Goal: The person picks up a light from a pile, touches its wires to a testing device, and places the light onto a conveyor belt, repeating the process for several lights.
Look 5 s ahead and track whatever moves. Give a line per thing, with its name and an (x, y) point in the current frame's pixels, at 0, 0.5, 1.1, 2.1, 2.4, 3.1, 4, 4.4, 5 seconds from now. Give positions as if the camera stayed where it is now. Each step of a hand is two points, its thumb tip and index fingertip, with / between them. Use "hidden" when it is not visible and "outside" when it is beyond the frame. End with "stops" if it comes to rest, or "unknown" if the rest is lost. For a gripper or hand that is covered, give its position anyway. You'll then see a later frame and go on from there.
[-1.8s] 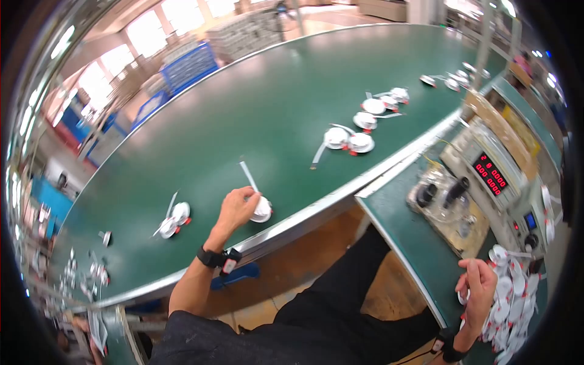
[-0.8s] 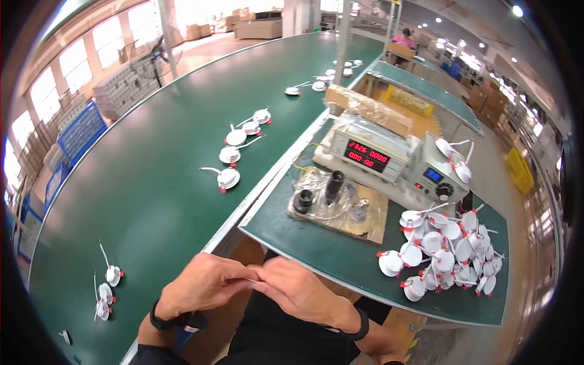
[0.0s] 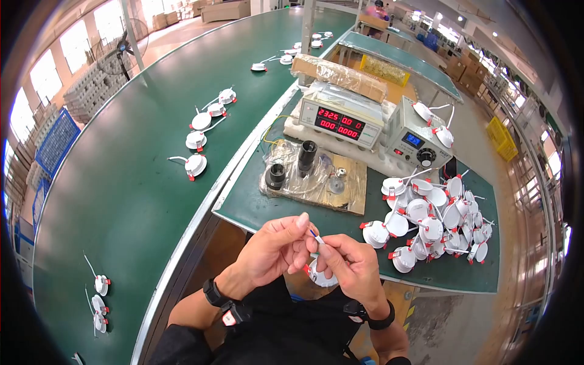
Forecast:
white round downlight with red clips: (322, 273) (323, 267) (329, 271) (353, 234) (352, 225) (350, 224) (349, 223) (349, 223) (338, 225)
left hand: (295, 214)/(314, 233) (297, 206)/(311, 226) (322, 220)/(330, 219) (356, 231)/(364, 221) (355, 219)/(362, 214) (358, 219)/(363, 213) (358, 221)/(362, 214) (356, 222)/(362, 216) (346, 212)/(347, 216)
right hand: (321, 250)/(315, 245) (320, 244)/(316, 243) (329, 239)/(323, 240) (346, 188)/(345, 201) (344, 182)/(343, 194) (345, 186)/(344, 196) (344, 185)/(344, 196) stops

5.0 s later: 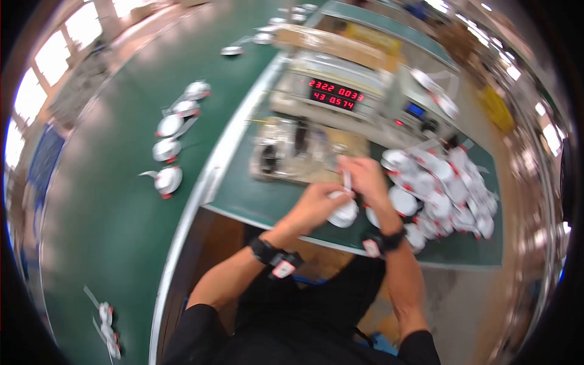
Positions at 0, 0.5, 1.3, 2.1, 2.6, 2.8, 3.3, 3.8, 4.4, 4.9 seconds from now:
white round downlight with red clips: (342, 210) (112, 289) (102, 307) stops
white round downlight with red clips: (168, 180) (168, 180) (261, 246) (336, 275) (340, 269) (336, 262) (351, 217) (346, 209) stops
left hand: (349, 194)/(350, 198) (114, 274)/(112, 282) (270, 276)/(262, 253) (311, 198)/(320, 212) (325, 202)/(333, 219) (332, 195)/(343, 201) (361, 218)/(363, 206) (356, 208)/(361, 203) (358, 210)/(363, 202) (361, 209)/(364, 202)
right hand: (344, 159)/(342, 173) (313, 195)/(306, 207) (261, 221)/(259, 206) (333, 232)/(326, 238) (341, 220)/(331, 234) (347, 203)/(331, 220) (346, 161)/(342, 178) stops

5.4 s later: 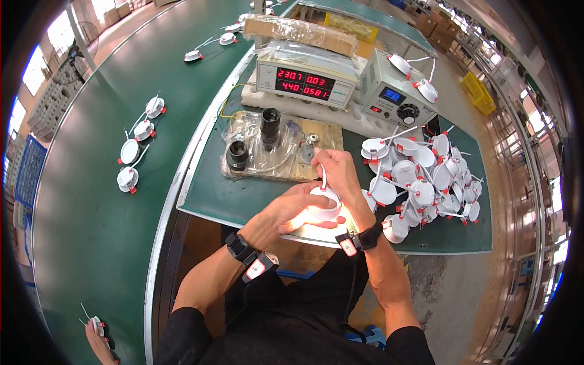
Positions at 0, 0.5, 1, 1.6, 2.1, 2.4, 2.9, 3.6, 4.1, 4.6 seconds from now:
white round downlight with red clips: (324, 204) (133, 260) (82, 326) stops
white round downlight with red clips: (128, 179) (128, 179) (128, 179) (252, 227) (315, 270) (320, 270) (315, 249) (328, 209) (328, 201) (329, 202)
left hand: (333, 202)/(340, 194) (131, 245)/(133, 245) (130, 217)/(110, 204) (264, 254)/(236, 219) (292, 205)/(304, 219) (296, 209)/(310, 213) (304, 207)/(312, 191) (336, 212)/(340, 195) (338, 203)/(343, 188) (341, 203)/(344, 190)
right hand: (317, 150)/(315, 168) (334, 173)/(326, 183) (297, 198)/(290, 209) (234, 201)/(230, 189) (309, 235)/(300, 242) (307, 234)/(301, 245) (332, 188)/(313, 193) (318, 155)/(315, 169) stops

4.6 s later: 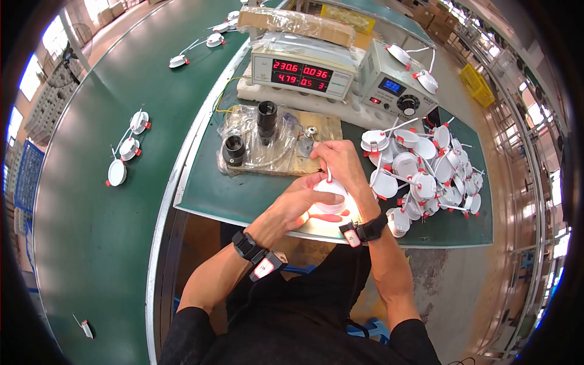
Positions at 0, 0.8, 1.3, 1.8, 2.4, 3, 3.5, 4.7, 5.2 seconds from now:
white round downlight with red clips: (329, 197) (330, 197) (329, 197) (328, 197) (317, 205) (101, 352) stops
white round downlight with red clips: (117, 172) (117, 172) (117, 172) (117, 172) (117, 172) (117, 172) (100, 206) (323, 282) (328, 273)
left hand: (341, 198)/(344, 184) (343, 197)/(344, 185) (342, 198)/(345, 185) (340, 199)/(345, 186) (324, 191)/(330, 190) (102, 288)/(98, 288) (112, 206)/(95, 192) (278, 197)/(293, 210) (302, 203)/(313, 203)
right hand: (317, 147)/(316, 160) (318, 147)/(317, 160) (318, 147)/(317, 159) (318, 147)/(316, 159) (317, 147)/(320, 159) (281, 196)/(276, 202) (253, 215)/(249, 221) (303, 233)/(298, 230) (314, 227)/(306, 229)

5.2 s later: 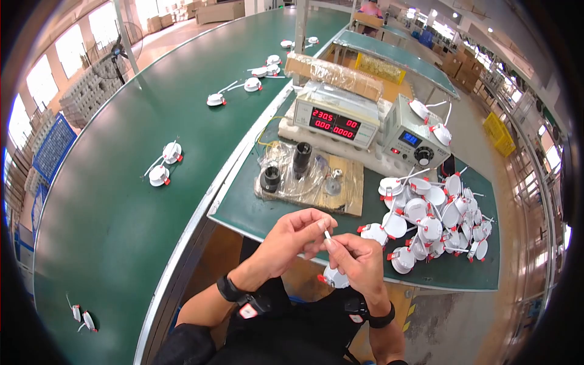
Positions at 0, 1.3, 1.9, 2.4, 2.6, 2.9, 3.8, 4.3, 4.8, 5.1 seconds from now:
white round downlight with red clips: (337, 276) (349, 225) (347, 227) (347, 228) (347, 228) (349, 229) (105, 329) stops
white round downlight with red clips: (159, 175) (159, 175) (159, 175) (159, 175) (159, 175) (159, 175) (159, 175) (177, 219) (321, 290) (320, 291)
left hand: (324, 223)/(332, 225) (353, 226)/(358, 214) (353, 228)/(359, 215) (357, 227)/(361, 218) (358, 228)/(362, 218) (356, 227)/(362, 218) (126, 237)/(118, 231) (191, 231)/(171, 201) (294, 219)/(298, 221) (307, 220)/(312, 237)
right hand: (330, 243)/(323, 245) (338, 185)/(339, 197) (339, 188)/(338, 198) (340, 188)/(339, 198) (341, 189)/(340, 199) (341, 189)/(340, 199) (294, 210)/(291, 222) (263, 217)/(259, 219) (314, 244)/(299, 251) (316, 251)/(306, 262)

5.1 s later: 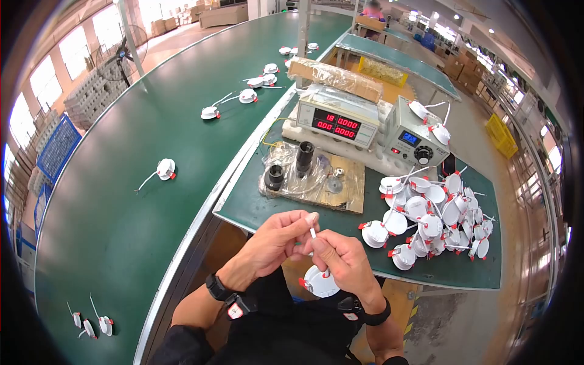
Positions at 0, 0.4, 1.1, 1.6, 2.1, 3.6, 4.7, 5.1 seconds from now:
white round downlight with red clips: (321, 280) (330, 271) (338, 256) (345, 229) (348, 225) (345, 225) (345, 226) (162, 266)
left hand: (308, 211)/(313, 228) (316, 213)/(325, 206) (342, 260)/(349, 238) (351, 225)/(353, 213) (352, 222)/(357, 209) (351, 222)/(359, 213) (351, 211)/(359, 212) (148, 258)/(149, 257)
right hand: (317, 240)/(308, 253) (324, 226)/(314, 241) (343, 199)/(329, 209) (340, 182)/(337, 197) (340, 183)/(340, 196) (340, 183)/(339, 195) (340, 181)/(339, 193) (338, 205)/(331, 215)

